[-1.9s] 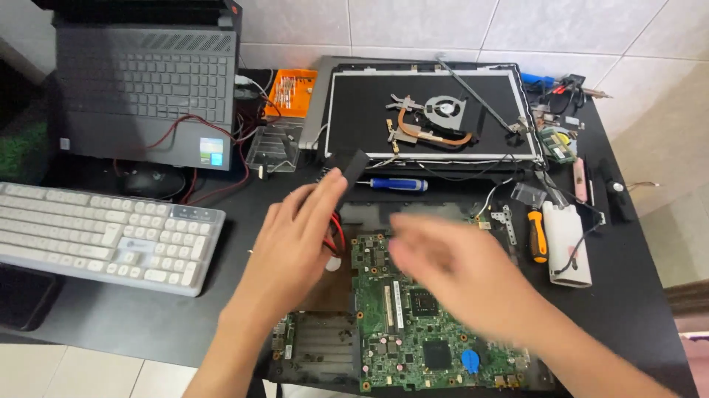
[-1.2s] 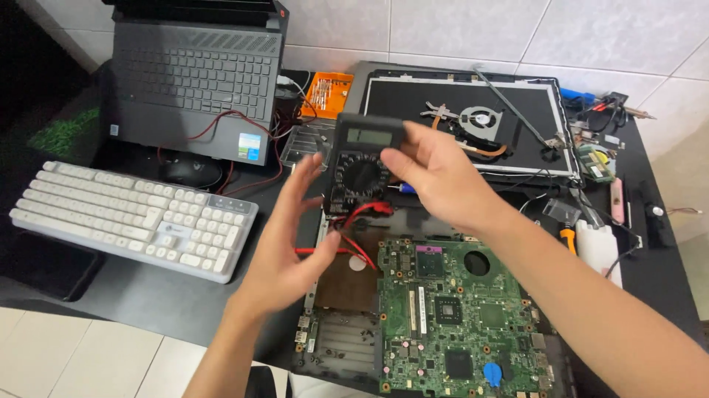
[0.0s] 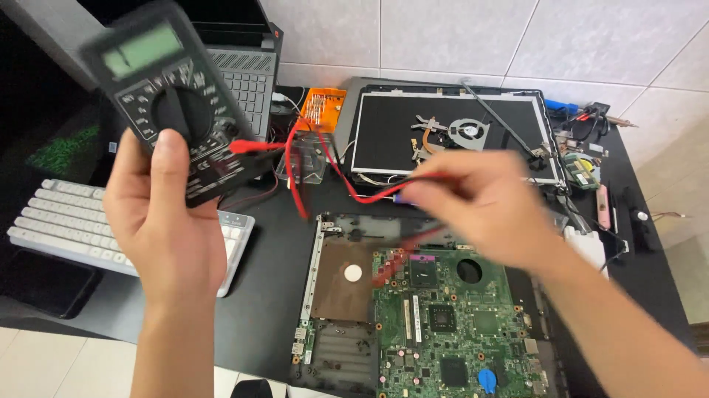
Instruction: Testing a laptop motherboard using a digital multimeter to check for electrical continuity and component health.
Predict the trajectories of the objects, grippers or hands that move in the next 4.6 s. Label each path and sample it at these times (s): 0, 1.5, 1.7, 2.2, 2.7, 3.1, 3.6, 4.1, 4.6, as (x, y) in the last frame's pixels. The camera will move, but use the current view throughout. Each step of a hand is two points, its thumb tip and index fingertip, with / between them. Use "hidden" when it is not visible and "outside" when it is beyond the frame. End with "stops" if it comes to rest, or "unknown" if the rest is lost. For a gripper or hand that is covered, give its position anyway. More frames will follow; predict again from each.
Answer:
black digital multimeter: (174, 105) (346, 217) stops
red test probe with lead: (393, 265) (493, 272) (473, 282) (450, 269) (434, 268) (458, 271) (463, 264) (458, 259) (450, 287)
black test probe with lead: (419, 239) (472, 255) (451, 269) (426, 267) (407, 265) (394, 264) (347, 270) (345, 293) (358, 310)
left hand: (168, 136)/(180, 120) (322, 218)/(322, 206) (400, 279)/(400, 258) (462, 271)/(419, 285) (441, 269)/(446, 273) (416, 276)/(425, 271) (364, 272)/(369, 270) (365, 294)/(370, 300) (379, 311)/(384, 314)
right hand: (407, 192)/(400, 198) (488, 153)/(473, 165) (449, 152)/(435, 173) (432, 185)/(401, 154) (439, 291)/(429, 249) (455, 280)/(445, 250) (461, 267)/(463, 262) (449, 268)/(447, 269) (440, 296)/(438, 300)

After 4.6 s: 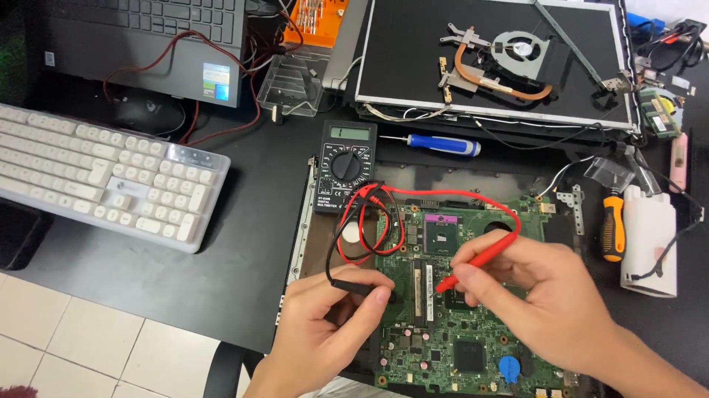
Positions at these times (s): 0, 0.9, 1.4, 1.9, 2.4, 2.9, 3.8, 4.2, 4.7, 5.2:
red test probe with lead: (476, 262) (449, 266) (446, 259) (444, 259) (445, 260) (445, 262) (382, 285) (335, 291) (283, 181) (309, 189)
black test probe with lead: (357, 289) (363, 284) (363, 284) (362, 283) (363, 286) (363, 287) (356, 303) (303, 288) (270, 195) (298, 186)
left hand: (384, 291)/(389, 295) (387, 288)/(393, 282) (386, 292)/(392, 284) (385, 291)/(391, 283) (387, 293)/(392, 288) (386, 293)/(389, 287) (387, 307)/(393, 264) (334, 280)/(353, 284) (294, 191)/(296, 175) (327, 188)/(293, 216)
right hand: (462, 274)/(458, 277) (435, 275)/(431, 276) (433, 269)/(431, 276) (431, 269)/(428, 276) (433, 270)/(429, 278) (431, 272)/(429, 278) (394, 301)/(422, 297) (385, 243)/(378, 255) (348, 171)/(339, 153) (349, 170)/(348, 164)

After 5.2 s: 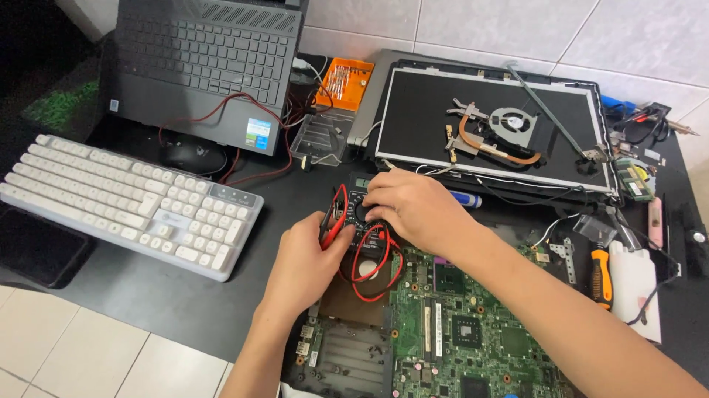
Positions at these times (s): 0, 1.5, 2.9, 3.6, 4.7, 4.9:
red test probe with lead: (335, 228) (340, 233) (500, 311) (489, 327) stops
black test probe with lead: (326, 224) (331, 231) (373, 314) (416, 337) stops
left hand: (350, 227)/(320, 250) (351, 231)/(327, 253) (377, 322)/(410, 300) (429, 335)/(431, 342) stops
right hand: (368, 213)/(367, 207) (367, 206)/(370, 208) (480, 335)/(475, 323) (478, 339)/(469, 338) stops

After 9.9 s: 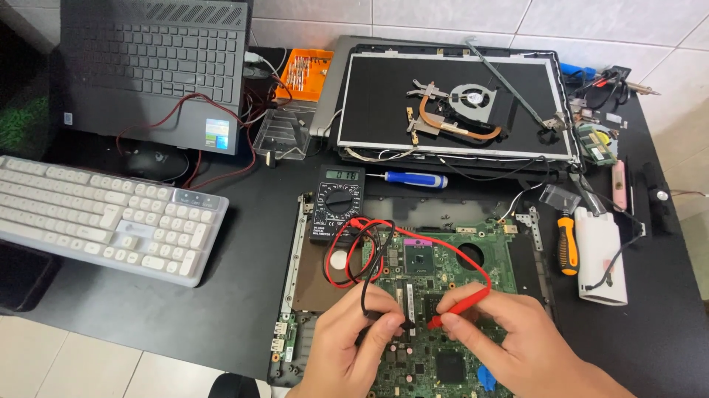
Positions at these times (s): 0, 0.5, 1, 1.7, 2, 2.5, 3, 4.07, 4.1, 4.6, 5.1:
red test probe with lead: (459, 307) (457, 309) (457, 309) (457, 309) (457, 309) (458, 307) (459, 307) (460, 307) (460, 307) (444, 334) (440, 336)
black test probe with lead: (385, 320) (386, 320) (385, 319) (385, 320) (385, 320) (386, 319) (385, 320) (382, 322) (381, 322) (352, 339) (352, 338)
left hand: (393, 313)/(399, 323) (395, 314)/(400, 324) (394, 314)/(400, 323) (395, 314)/(401, 325) (395, 313)/(401, 325) (394, 315)/(400, 325) (395, 315)/(399, 324) (391, 317)/(398, 326) (389, 318)/(397, 326) (357, 329)/(370, 342) (359, 328)/(370, 342)
right hand: (447, 318)/(440, 316) (444, 322)/(439, 320) (445, 320)/(440, 319) (446, 320)/(441, 320) (445, 319)/(440, 321) (446, 318)/(440, 319) (446, 318)/(441, 318) (448, 319)/(441, 316) (448, 319)/(441, 316) (431, 346)/(423, 341) (427, 346)/(417, 341)

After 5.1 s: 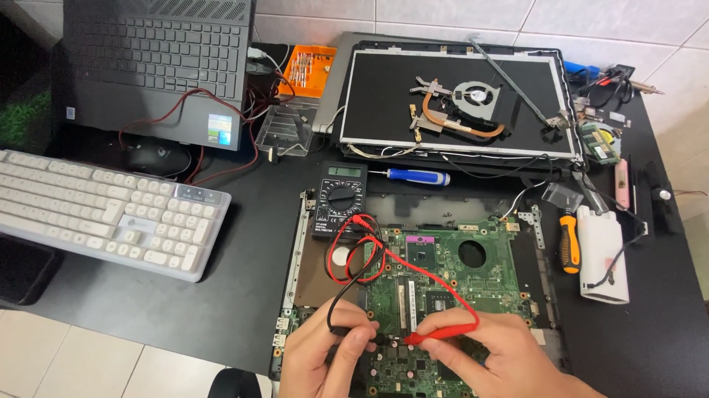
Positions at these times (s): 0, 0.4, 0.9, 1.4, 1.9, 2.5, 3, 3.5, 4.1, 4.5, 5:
red test probe with lead: (442, 333) (442, 333) (452, 322) (454, 318) (451, 317) (451, 316) (453, 312) (450, 269) (444, 266) stops
black test probe with lead: (354, 334) (355, 334) (354, 337) (359, 326) (362, 320) (361, 319) (360, 314) (370, 281) stops
left hand: (362, 324)/(373, 339) (365, 324)/(376, 338) (366, 327)/(375, 340) (370, 317)/(380, 329) (372, 312)/(379, 323) (372, 313)/(380, 323) (368, 308)/(377, 319) (376, 278)/(386, 286) (378, 273)/(386, 277) stops
right hand: (429, 343)/(419, 338) (429, 342)/(419, 337) (440, 332)/(433, 331) (442, 328)/(433, 317) (438, 330)/(428, 320) (439, 328)/(429, 315) (441, 322)/(434, 310) (439, 279)/(427, 268) stops

